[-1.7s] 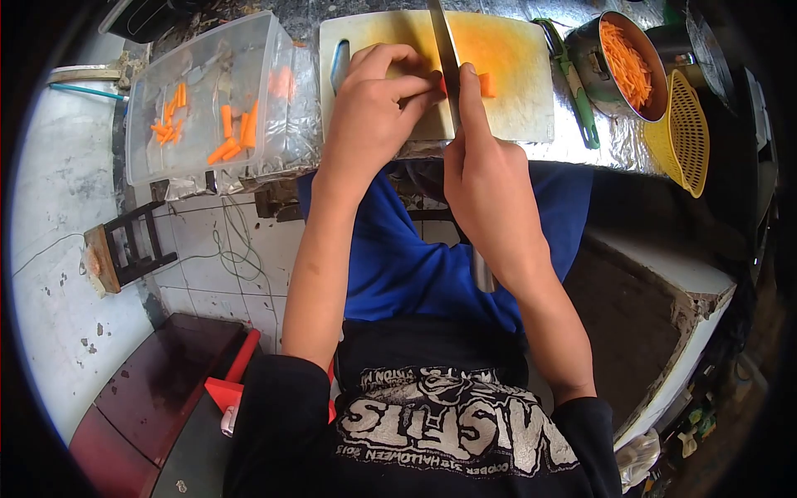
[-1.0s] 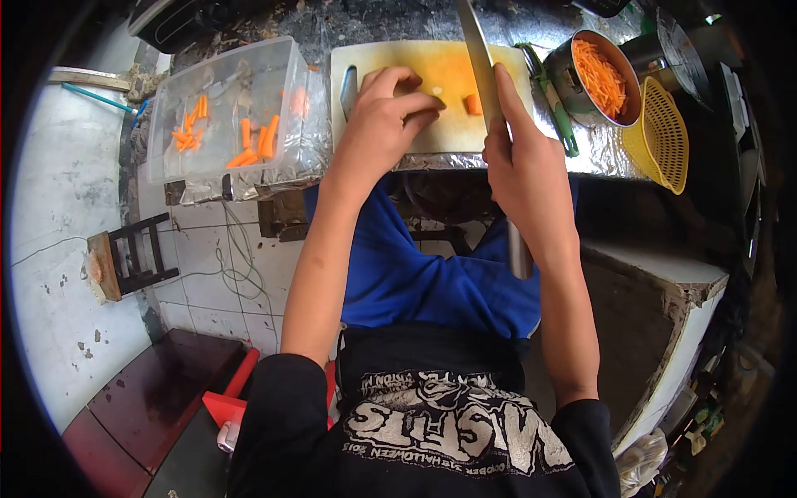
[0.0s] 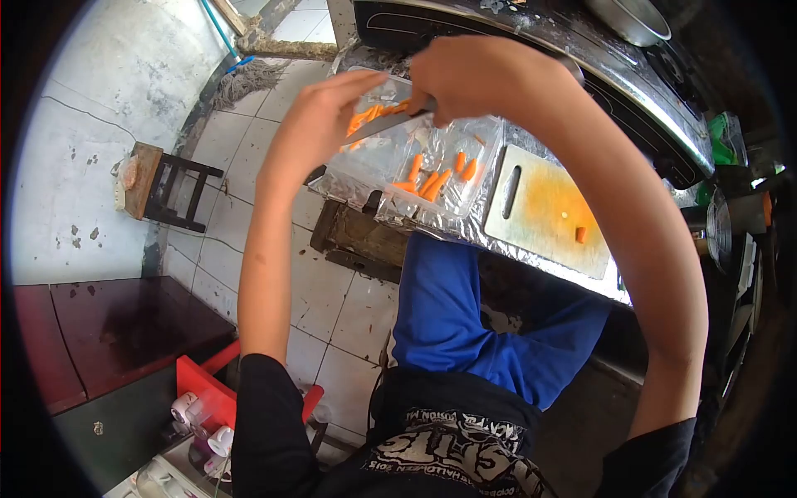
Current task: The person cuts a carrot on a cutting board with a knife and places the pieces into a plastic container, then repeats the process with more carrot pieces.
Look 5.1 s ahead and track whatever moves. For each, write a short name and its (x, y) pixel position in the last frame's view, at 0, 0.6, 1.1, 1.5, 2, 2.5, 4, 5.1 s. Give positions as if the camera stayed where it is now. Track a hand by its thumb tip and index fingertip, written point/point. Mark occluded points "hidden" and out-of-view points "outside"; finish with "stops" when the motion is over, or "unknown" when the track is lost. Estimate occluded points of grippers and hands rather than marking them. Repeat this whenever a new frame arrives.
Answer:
steel chef's knife: (408, 115) (425, 71) (645, 183) (597, 260) (583, 253) (593, 244) (589, 207) (589, 207)
left hand: (355, 92)/(377, 72) (335, 116)/(359, 94) (509, 171)/(523, 158) (592, 243)/(595, 228) (583, 238)/(587, 230) stops
right hand: (445, 121)/(411, 107) (468, 76)/(446, 63) (659, 220)/(650, 166) (591, 292)/(620, 257) (566, 298)/(604, 261) (583, 281)/(616, 245) (678, 401)/(693, 394) (660, 385)/(646, 334)

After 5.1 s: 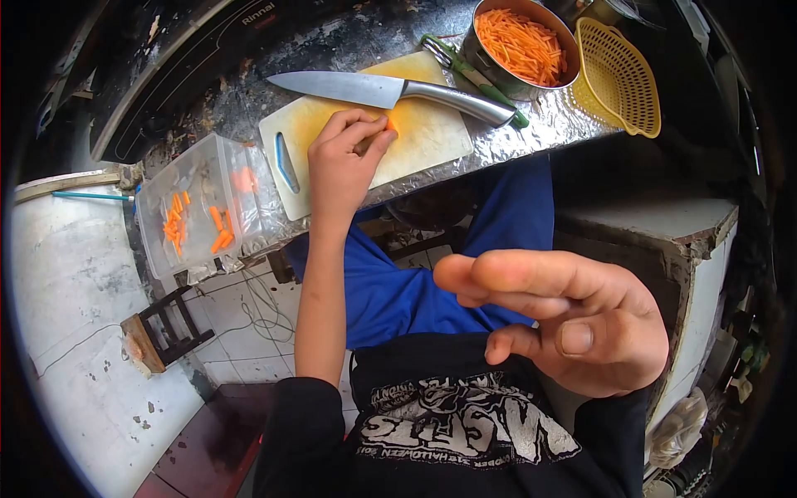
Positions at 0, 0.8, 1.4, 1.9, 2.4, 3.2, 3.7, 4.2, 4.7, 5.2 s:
steel chef's knife: (384, 91) (384, 91) (384, 91) (384, 91) (384, 91) (385, 91) (419, 129) (401, 129) (407, 129) (396, 133)
right hand: (559, 351)/(472, 256) (623, 470)/(500, 456) unknown

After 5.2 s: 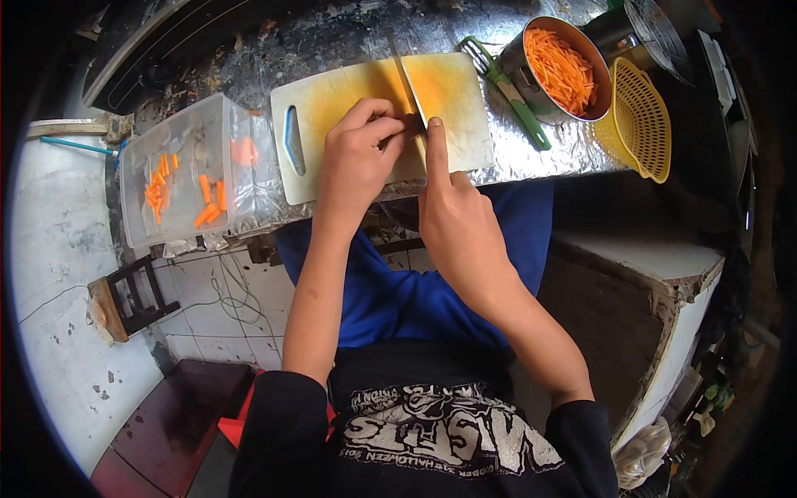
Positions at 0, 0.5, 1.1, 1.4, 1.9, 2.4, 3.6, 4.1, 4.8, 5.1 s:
steel chef's knife: (422, 131) (445, 118) (321, 110) (173, 141) (138, 162) (142, 107) (572, 124) (627, 213) (561, 214) (520, 203)
short carrot piece: (412, 126) (416, 123) (296, 78) (161, 148) (147, 175) (138, 195) hidden hidden hidden hidden
long carrot piece: hidden hidden hidden hidden hidden hidden (201, 177) (203, 175) (172, 143) (392, 146)
left hand: (405, 133)/(400, 125) (411, 131)/(407, 116) (198, 190)/(188, 180) (122, 215)/(116, 198) (140, 215)/(128, 167) (129, 211)/(119, 181) (200, 187)/(198, 174) (203, 183)/(198, 174) (192, 158)/(187, 140) (383, 157)/(392, 141)
right hand: (429, 202)/(444, 125) (444, 161)/(465, 99) (379, 176)/(308, 134) (186, 157)/(166, 162) (145, 158)/(138, 170) (157, 89)/(141, 107) (582, 193)/(583, 137) (617, 261)/(628, 221) (564, 259)/(573, 210) (528, 241)/(537, 171)

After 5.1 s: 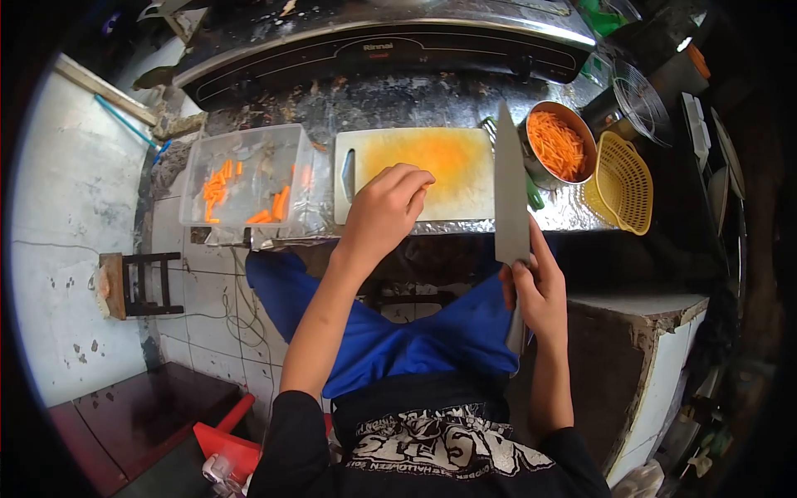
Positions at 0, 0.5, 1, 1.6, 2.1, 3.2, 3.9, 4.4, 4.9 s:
steel chef's knife: (512, 237) (487, 223) (450, 220) (436, 218) (438, 220) (430, 205) (430, 185) (465, 192) (489, 206)
left hand: (418, 194)/(427, 183) (410, 195)/(414, 177) (419, 203)/(416, 179) (415, 202)/(417, 184) (417, 204)/(418, 184) (416, 206)/(414, 196) (415, 203)/(418, 191) (427, 197)/(421, 174) (411, 170)/(403, 171)
right hand: (517, 268)/(526, 216) (488, 247)/(499, 202) (451, 249)/(466, 196) (437, 253)/(453, 199) (439, 261)/(456, 204) (426, 269)/(443, 207) (423, 228)/(448, 177) (460, 221)/(467, 175) (484, 242)/(496, 196)

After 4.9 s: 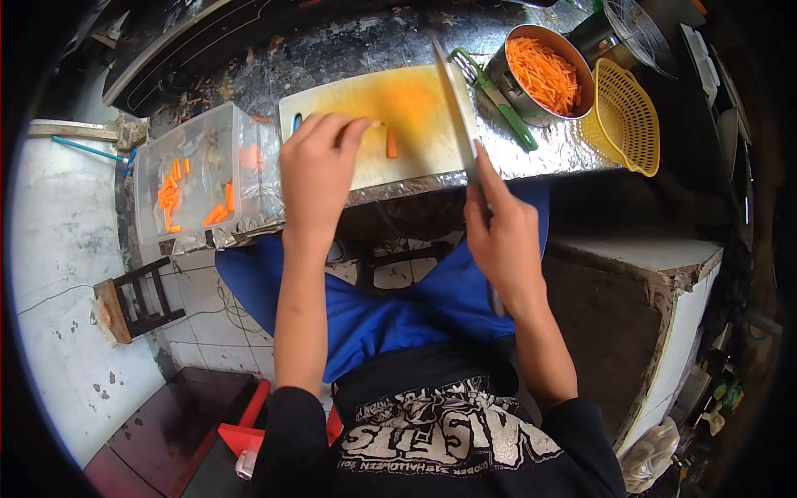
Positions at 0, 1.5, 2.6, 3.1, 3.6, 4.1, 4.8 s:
steel chef's knife: (470, 156) (481, 178) (476, 191) (430, 181) (417, 172) (410, 169) (409, 157)
right hand: (469, 201)/(477, 143) (485, 206)/(490, 163) (479, 218)/(489, 162) (431, 220)/(449, 154) (419, 216)/(435, 142) (417, 220)/(424, 143) (417, 196)/(421, 125)

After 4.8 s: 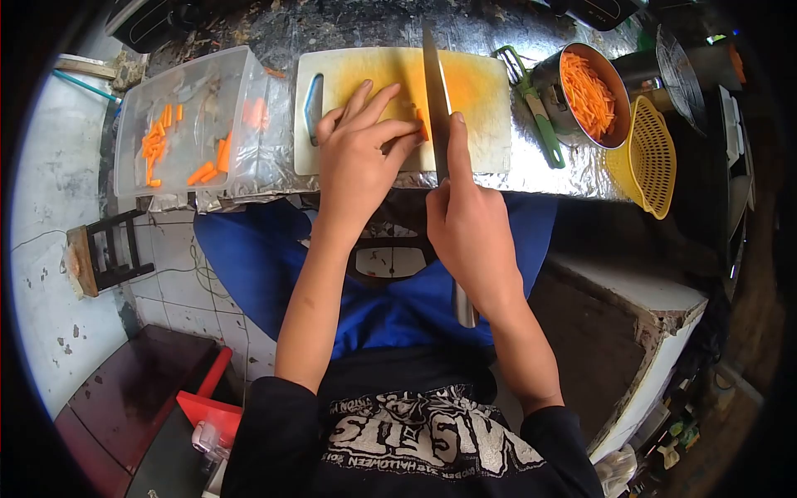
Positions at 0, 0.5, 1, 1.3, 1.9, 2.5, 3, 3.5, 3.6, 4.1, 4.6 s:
steel chef's knife: (442, 149) (429, 138) (478, 139) (493, 158) (291, 95) (133, 105) (135, 93) (165, 18) outside (418, 178) (385, 158)
long carrot piece: (421, 123) (418, 120) (384, 104) (355, 93) (278, 68) (142, 101) (140, 103) (128, 116) hidden hidden hidden
left hand: (418, 138)/(411, 128) (413, 139)/(407, 132) (414, 134)/(421, 118) (412, 127)/(419, 123) (162, 121)/(161, 104) (138, 109)/(143, 92) (131, 114)/(137, 100) (122, 118)/(123, 112) (120, 123)/(120, 119) (341, 161)/(339, 149) (355, 152)/(352, 127)
right hand: (441, 193)/(464, 118) (422, 199)/(451, 127) (474, 169)/(501, 96) (495, 187)/(517, 116) (358, 144)/(265, 85) (143, 97)/(141, 115) (151, 88)/(136, 108) (201, 9)/(162, 29) outside (430, 221)/(433, 149) (398, 211)/(403, 129)

